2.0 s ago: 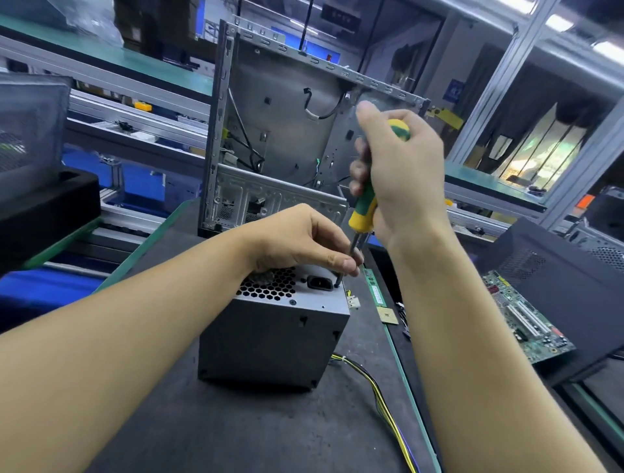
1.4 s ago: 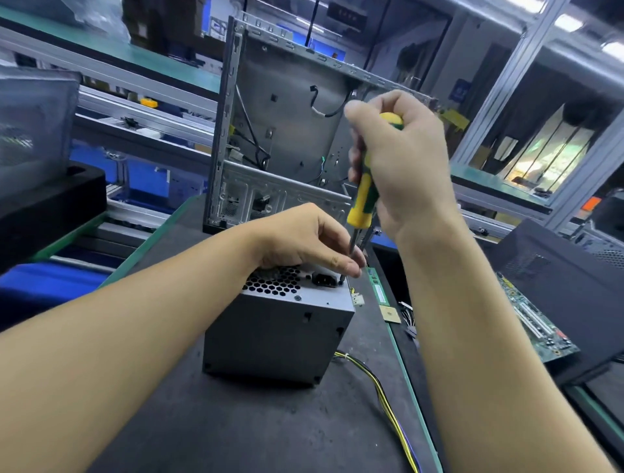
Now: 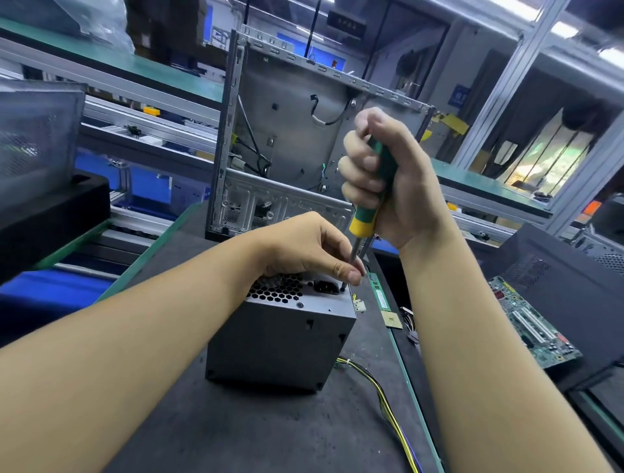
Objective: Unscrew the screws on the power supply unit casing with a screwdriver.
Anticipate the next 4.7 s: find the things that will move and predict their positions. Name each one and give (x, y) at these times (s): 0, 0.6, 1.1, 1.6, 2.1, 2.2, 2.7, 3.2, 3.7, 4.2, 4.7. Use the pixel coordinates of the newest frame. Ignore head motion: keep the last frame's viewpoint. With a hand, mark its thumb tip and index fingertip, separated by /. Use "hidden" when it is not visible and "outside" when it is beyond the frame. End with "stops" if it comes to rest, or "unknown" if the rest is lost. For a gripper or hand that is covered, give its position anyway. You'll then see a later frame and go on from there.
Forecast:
green and yellow screwdriver: (367, 215) (371, 216) (364, 215) (361, 212) (371, 210) (363, 212) (365, 214) (372, 210) (371, 214) (380, 217) (366, 218)
left hand: (363, 279)/(357, 275) (365, 275)/(362, 272) (359, 280)/(351, 272) (354, 277)/(342, 269) (361, 274)/(349, 265) (355, 278)/(345, 268) (357, 280)/(348, 273) (364, 277)/(352, 275) (342, 257)/(355, 259) (323, 250)/(347, 263) (327, 249)/(345, 263)
right hand: (360, 119)/(364, 137) (371, 128)/(378, 144) (361, 113)/(369, 136) (351, 125)/(364, 145) (374, 133)/(380, 138) (355, 123)/(367, 143) (365, 122)/(372, 139) (370, 137)/(382, 134) (370, 129)/(381, 138) (395, 113)/(385, 132) (363, 98)/(363, 144)

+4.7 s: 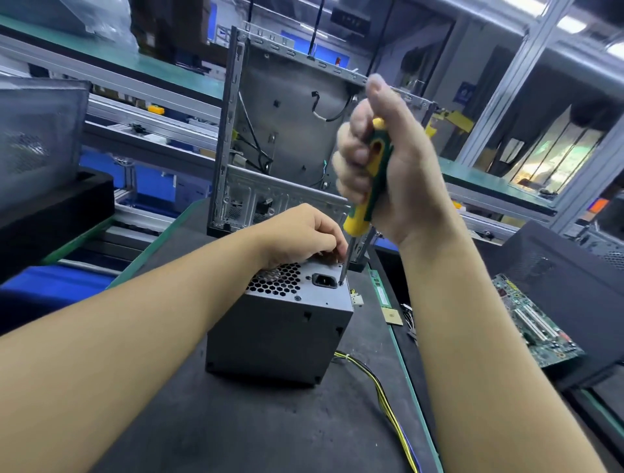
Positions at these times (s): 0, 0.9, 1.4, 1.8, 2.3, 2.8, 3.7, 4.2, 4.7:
green and yellow screwdriver: (362, 212) (374, 222) (366, 221) (381, 210) (378, 209) (396, 208) (452, 269) (586, 354) (542, 334)
left hand: (326, 244)/(344, 258) (323, 247)/(346, 261) (332, 261)/(349, 268) (344, 288)/(354, 286) (345, 281)/(338, 280) (342, 280)/(340, 282) (411, 263)/(423, 266) (455, 383)/(467, 384) (454, 341)/(476, 342)
right hand: (359, 92)/(358, 138) (381, 121)/(377, 144) (394, 79)/(376, 144) (402, 111)/(402, 139) (385, 114)/(389, 136) (412, 113)/(416, 134) (443, 214)/(450, 238) (563, 292)/(574, 319) (523, 275)/(531, 302)

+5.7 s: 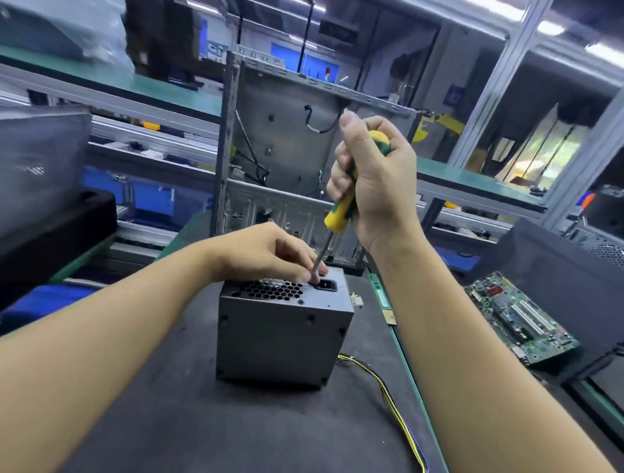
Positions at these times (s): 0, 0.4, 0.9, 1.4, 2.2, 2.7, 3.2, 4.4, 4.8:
green and yellow screwdriver: (342, 209) (340, 210) (338, 213) (341, 211) (330, 212) (324, 214) (333, 210) (334, 207) (323, 210)
left hand: (305, 278)/(314, 280) (311, 278)/(320, 277) (309, 278)/(319, 278) (313, 277)/(317, 279) (310, 275)/(317, 282) (301, 282)/(303, 285) (311, 272)/(312, 278) (316, 268)/(323, 271) (323, 275)/(317, 275)
right hand: (339, 121)/(354, 145) (335, 125)/(349, 149) (336, 127)/(349, 150) (340, 127)/(352, 149) (309, 129)/(327, 147) (313, 133)/(332, 151) (330, 128)/(343, 148) (336, 131)/(343, 148) (339, 135)/(317, 142)

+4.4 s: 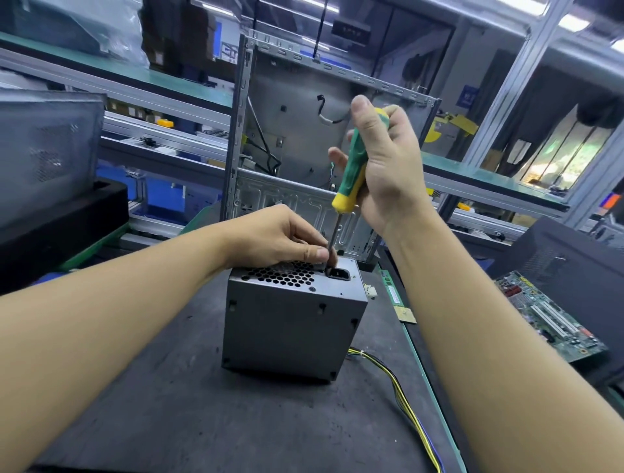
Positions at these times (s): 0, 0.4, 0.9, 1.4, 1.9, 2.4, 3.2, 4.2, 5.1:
left hand: (328, 255)/(335, 259) (335, 262)/(328, 262) (304, 253)/(336, 254) (293, 244)/(294, 261) (319, 237)/(299, 254) (314, 240)/(298, 256) (309, 242)/(299, 254) (308, 242)/(299, 253) (315, 240)/(301, 254)
right hand: (352, 108)/(359, 126) (356, 110)/(332, 120) (343, 121)/(338, 131) (328, 100)/(348, 129) (348, 111)/(363, 138) (339, 113)/(334, 125) (335, 106)/(363, 141) (328, 94)/(363, 141) (335, 106)/(357, 146)

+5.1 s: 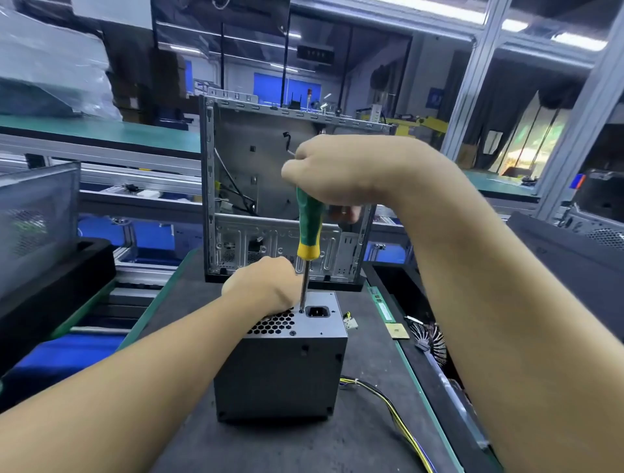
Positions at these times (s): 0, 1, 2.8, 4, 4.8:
left hand: (295, 276)/(283, 291) (297, 273)/(283, 291) (296, 272)/(285, 290) (299, 273)/(282, 288) (284, 312)/(299, 304)
right hand: (285, 164)/(312, 195) (275, 167)/(296, 182) (285, 185)/(289, 179) (286, 159)/(308, 178) (277, 167)/(310, 191)

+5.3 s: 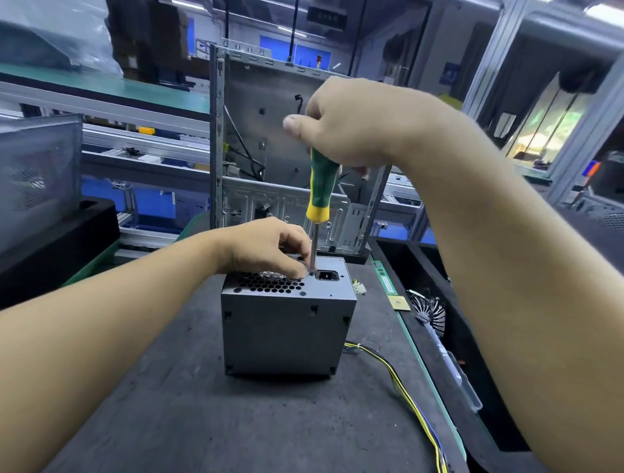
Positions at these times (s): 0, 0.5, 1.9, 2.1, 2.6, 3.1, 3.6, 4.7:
green and yellow screwdriver: (320, 200) (319, 199) (315, 201) (315, 201) (318, 197) (332, 186) (451, 217) (441, 210)
left hand: (302, 274)/(310, 270) (302, 274)/(310, 272) (308, 273)/(329, 277) (306, 276)/(328, 285) (303, 275)/(319, 272) (313, 270)/(315, 268) (414, 255)/(432, 263) (391, 247)/(408, 251)
right hand: (288, 118)/(320, 152) (294, 122)/(310, 146) (289, 124)/(297, 138) (287, 125)/(296, 135) (297, 115)/(309, 127) (322, 102)/(334, 118) (441, 145)/(474, 157) (449, 131)/(462, 148)

